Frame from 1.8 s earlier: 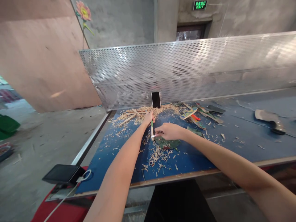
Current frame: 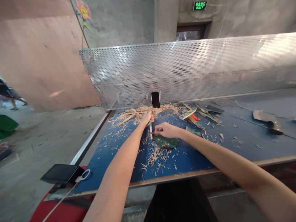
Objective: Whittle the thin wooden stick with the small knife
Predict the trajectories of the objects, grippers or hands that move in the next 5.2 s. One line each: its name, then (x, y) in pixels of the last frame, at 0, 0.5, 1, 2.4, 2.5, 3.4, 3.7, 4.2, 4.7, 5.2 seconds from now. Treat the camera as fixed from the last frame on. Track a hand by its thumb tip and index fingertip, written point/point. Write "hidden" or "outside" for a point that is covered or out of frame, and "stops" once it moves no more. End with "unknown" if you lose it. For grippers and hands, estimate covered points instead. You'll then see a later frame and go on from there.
small knife: (155, 133) (156, 140) (156, 126) (156, 131) (156, 125) (155, 126) (155, 128) (156, 124) (156, 130) (155, 129)
right hand: (154, 133)/(159, 135) (156, 142)/(158, 143) (156, 127)/(156, 130) (156, 130)/(157, 133) (155, 127)/(155, 128) (154, 126)/(154, 127) (154, 129)/(153, 131) (156, 125)/(155, 126) (156, 133)/(157, 137) (154, 130)/(154, 132)

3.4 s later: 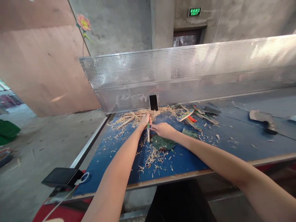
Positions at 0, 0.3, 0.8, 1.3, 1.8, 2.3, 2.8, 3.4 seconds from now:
right hand: (152, 129)/(152, 130) (152, 131)/(152, 133) (153, 127)/(153, 129) (154, 135)/(155, 139) (151, 132)/(152, 134) (154, 126)/(151, 125) (154, 128)/(151, 127) (153, 130)/(153, 133)

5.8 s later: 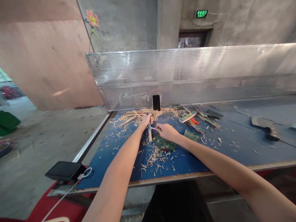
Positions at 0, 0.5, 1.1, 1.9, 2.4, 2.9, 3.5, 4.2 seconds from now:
small knife: (155, 128) (155, 128) (155, 130) (155, 135) (155, 130) (155, 133) (155, 131) (155, 130)
right hand: (155, 129)/(156, 131) (155, 129)/(156, 131) (155, 130)/(156, 133) (157, 134)/(158, 138) (157, 131)/(156, 133) (157, 133)/(156, 137) (157, 132)/(157, 134) (156, 131)/(157, 133)

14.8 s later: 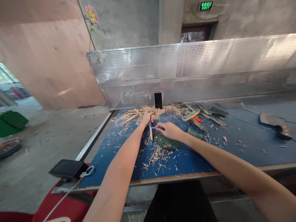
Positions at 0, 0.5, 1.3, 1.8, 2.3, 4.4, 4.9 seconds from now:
right hand: (157, 129)/(155, 130) (157, 129)/(156, 131) (155, 131)/(157, 133) (157, 134)/(159, 136) (156, 129)/(156, 131) stops

